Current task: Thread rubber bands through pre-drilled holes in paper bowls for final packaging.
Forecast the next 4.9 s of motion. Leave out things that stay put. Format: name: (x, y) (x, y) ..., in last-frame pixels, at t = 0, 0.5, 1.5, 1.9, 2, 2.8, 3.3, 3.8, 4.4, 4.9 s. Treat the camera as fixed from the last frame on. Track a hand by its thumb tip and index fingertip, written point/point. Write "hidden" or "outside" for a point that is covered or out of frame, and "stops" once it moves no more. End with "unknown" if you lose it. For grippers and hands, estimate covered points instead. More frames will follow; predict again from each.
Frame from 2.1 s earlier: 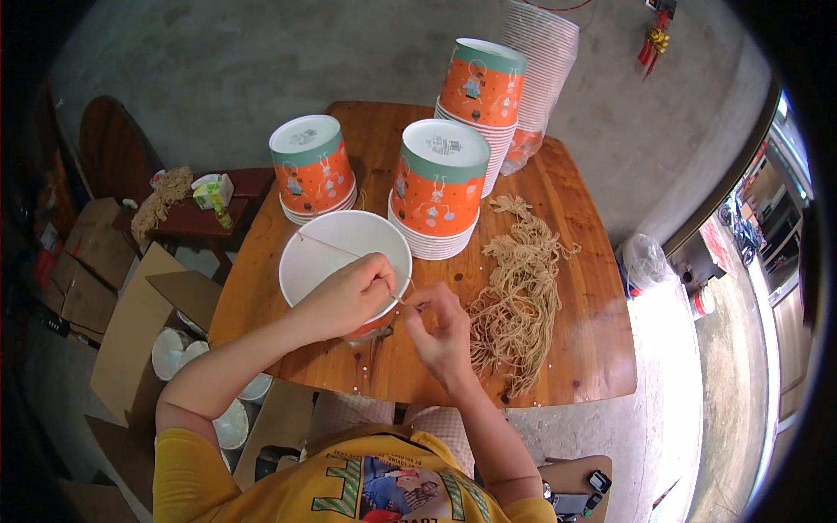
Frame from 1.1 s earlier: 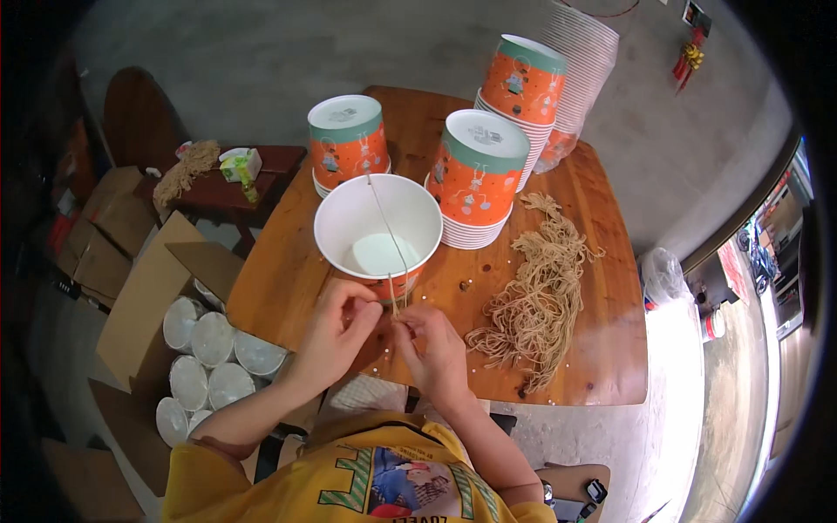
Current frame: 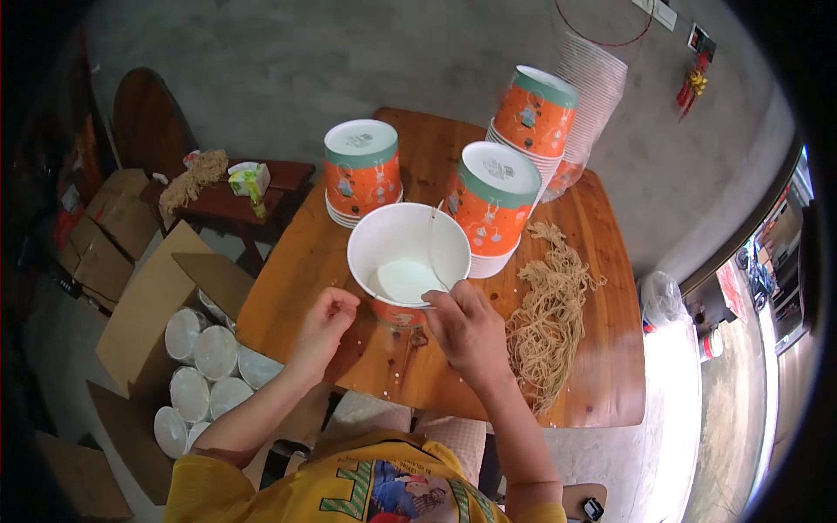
orange and teal paper bowl: (408, 260) (361, 205) (371, 137) (370, 149) (369, 153) (362, 166) stops
orange and teal paper bowl: (492, 196) (492, 196) (492, 196) (492, 196) (492, 196) (492, 196) (486, 198) (497, 187) (586, 224) (435, 288)
left hand: (355, 313)/(355, 299) (319, 288)/(271, 170) (363, 155)/(326, 95) (370, 155)/(328, 113) (370, 160)/(325, 119) (357, 174)/(321, 135) (458, 267)/(422, 208) (471, 264)/(434, 208) (488, 273)/(483, 235) (424, 333)/(424, 322)
right hand: (432, 312)/(435, 289) (440, 162)/(435, 168) (411, 126)/(416, 121) (400, 139)/(409, 131) (398, 143)/(408, 134) (401, 176)/(409, 156) (479, 181)/(491, 175) (495, 166)/(505, 160) (639, 260)/(640, 263) (554, 347)/(554, 343)

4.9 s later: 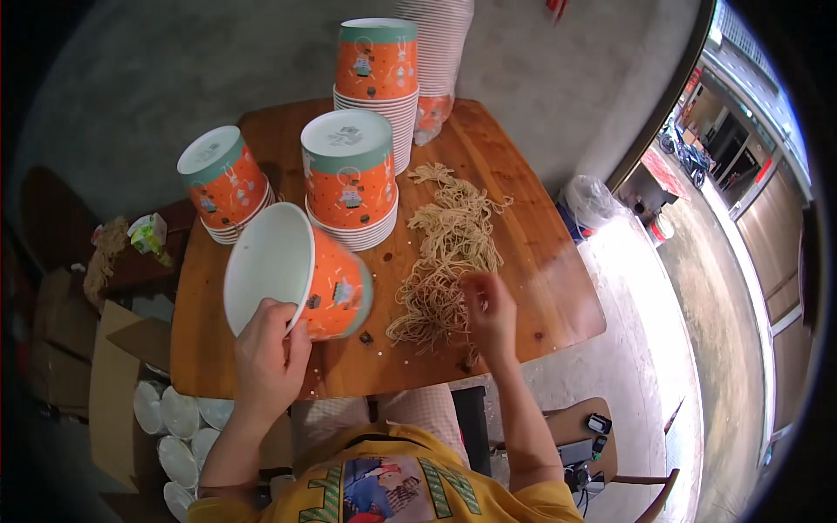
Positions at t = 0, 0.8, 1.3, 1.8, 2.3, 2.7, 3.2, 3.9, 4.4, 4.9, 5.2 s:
tan elastic string: hidden (432, 276) (439, 249) (437, 261) (428, 263) (406, 267) (405, 305) (358, 341) (350, 329) (345, 306) (341, 304)
left hand: (305, 324)/(299, 313) (330, 310)/(329, 286) (357, 308)/(357, 279) (437, 312)/(422, 288) (395, 287)/(402, 292) (387, 261)/(396, 264) (405, 327)/(404, 324) (353, 353)/(348, 350) (326, 338)/(313, 332) (315, 319)/(315, 294) (313, 316)/(316, 291)
right hand: (467, 286)/(466, 281) (445, 279)/(446, 275) (452, 242)/(450, 245) (450, 242)/(446, 245) (468, 251)/(471, 256) (418, 268)/(408, 266) (413, 273)/(406, 286) (362, 355)/(354, 332) (356, 337)/(363, 331) (345, 314)/(356, 309) (340, 310)/(352, 306)

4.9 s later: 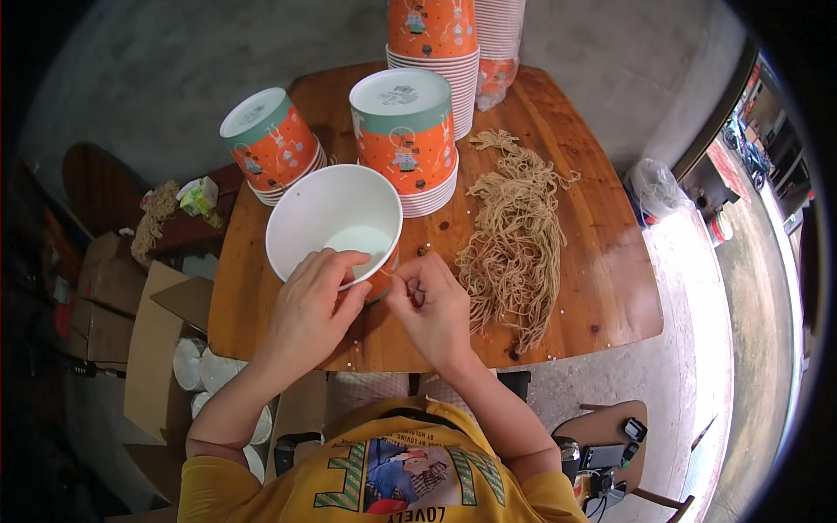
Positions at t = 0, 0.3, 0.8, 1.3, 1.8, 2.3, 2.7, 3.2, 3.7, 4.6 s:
tan elastic string: (392, 276) (389, 274) (384, 268) (380, 246) (403, 252) (408, 246) (419, 264) (413, 265) (395, 278) (397, 274)
left hand: (358, 287)/(360, 261) (357, 285)/(362, 258) (367, 257)/(364, 258) (378, 258)/(388, 231) (390, 247)/(392, 250) (402, 268)/(402, 272) (401, 268)/(403, 273) (402, 268)/(403, 273) (397, 261)/(405, 255) (390, 264)/(400, 252)
right hand: (392, 284)/(405, 280) (388, 280)/(400, 276) (390, 275)/(399, 267) (385, 255)/(384, 256) (401, 289)/(415, 285) (412, 243)/(416, 235) (444, 268)/(435, 260) (419, 276)/(426, 265) (404, 290)/(401, 271) (415, 292)/(409, 273)

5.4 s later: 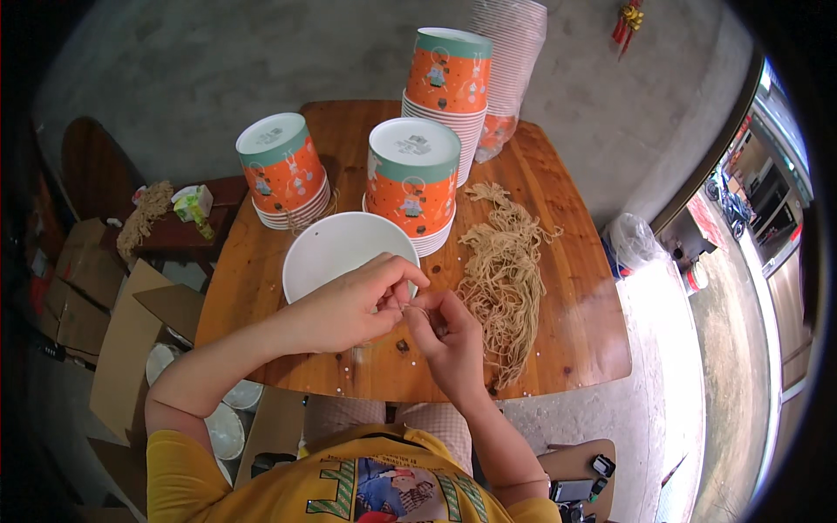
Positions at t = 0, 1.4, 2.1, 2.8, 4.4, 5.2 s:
tan elastic string: (405, 307) (389, 319) (403, 312) (403, 313) (409, 312) (399, 329)
left hand: (396, 314)/(418, 288) (382, 312)/(379, 303) (392, 312)/(400, 277) (392, 312)/(401, 277) (395, 314)/(407, 287) (387, 312)/(385, 307)
right hand: (411, 313)/(416, 311) (390, 330)/(400, 324) (407, 319)/(418, 315) (407, 322)/(419, 313) (415, 313)/(419, 311) (409, 336)/(409, 341)

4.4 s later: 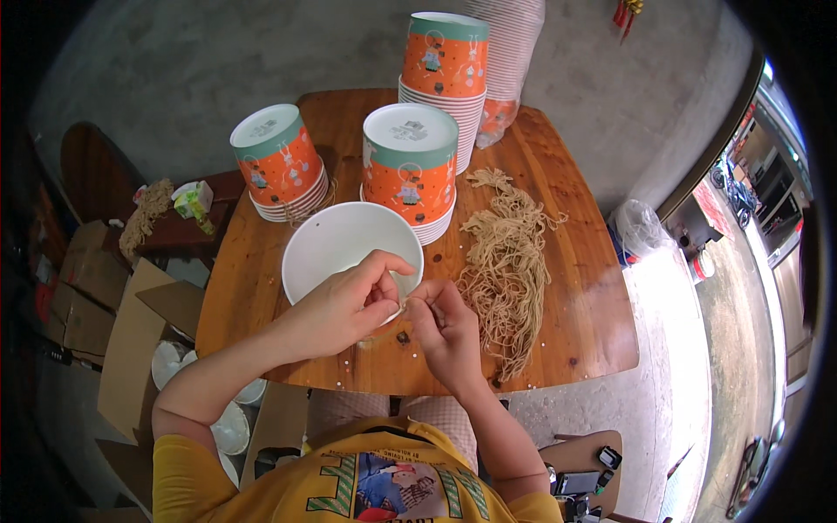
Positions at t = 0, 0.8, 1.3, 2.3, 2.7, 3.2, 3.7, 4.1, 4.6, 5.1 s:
orange and teal paper bowl: (352, 265) (350, 265) (344, 263) (330, 250) (340, 244) (335, 235) (324, 255) (297, 282) stops
tan elastic string: (404, 303) (395, 321) (382, 326) (387, 340) (375, 345) (341, 342) (385, 276) (349, 285) (350, 284) (288, 270)
left hand: (390, 305)/(401, 278) (382, 304)/(379, 299) (356, 319)/(358, 304) (331, 323)/(339, 327) (319, 298)/(325, 299) (378, 332)/(378, 294) (278, 264)/(269, 277) (267, 270)/(267, 268) (357, 327)/(372, 339) (357, 297)/(348, 311)
right hand: (410, 304)/(415, 302) (405, 328)/(405, 333) (386, 333)/(385, 334) (342, 361)/(342, 357) (332, 367)/(332, 361) (365, 399)/(356, 375) (503, 318)/(483, 325) (399, 286)/(389, 279) (400, 291)/(397, 276) (369, 313)/(362, 284)

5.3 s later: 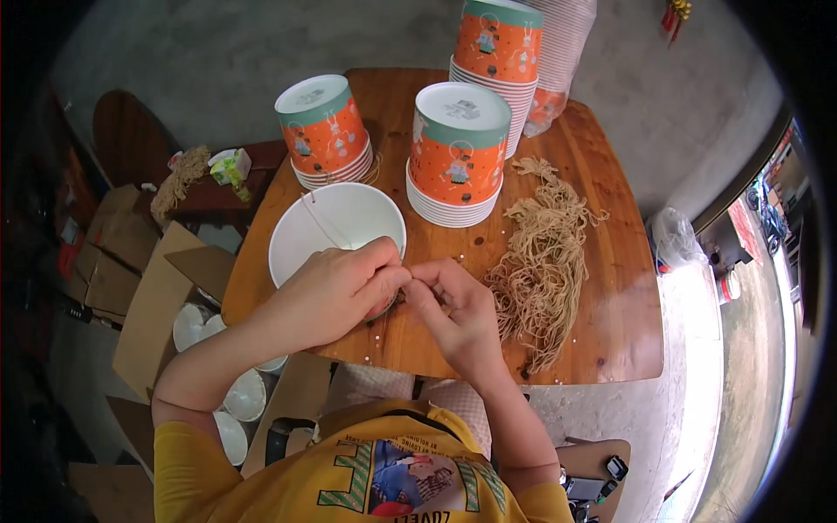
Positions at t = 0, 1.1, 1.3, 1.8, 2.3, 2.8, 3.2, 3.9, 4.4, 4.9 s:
tan elastic string: (333, 238) (330, 253) (332, 254) (334, 253) (317, 241) (316, 239) (313, 242) (305, 238) (310, 239) (321, 238)
left hand: (398, 272)/(382, 283) (355, 320)/(365, 294) (356, 321)/(367, 294) (359, 300)/(371, 285) (358, 284)/(354, 283) (369, 283)/(372, 273) (374, 290)/(382, 274) (390, 276)/(390, 276) (395, 271)/(400, 273) (406, 277)/(409, 277)
right hand: (411, 288)/(408, 273) (377, 321)/(389, 316) (377, 319)/(390, 315) (376, 314)/(387, 310) (386, 312)/(395, 301) (383, 289)/(389, 287) (385, 286)/(391, 281) (400, 274)/(385, 257) (416, 263)/(408, 251) (401, 250)/(393, 242)

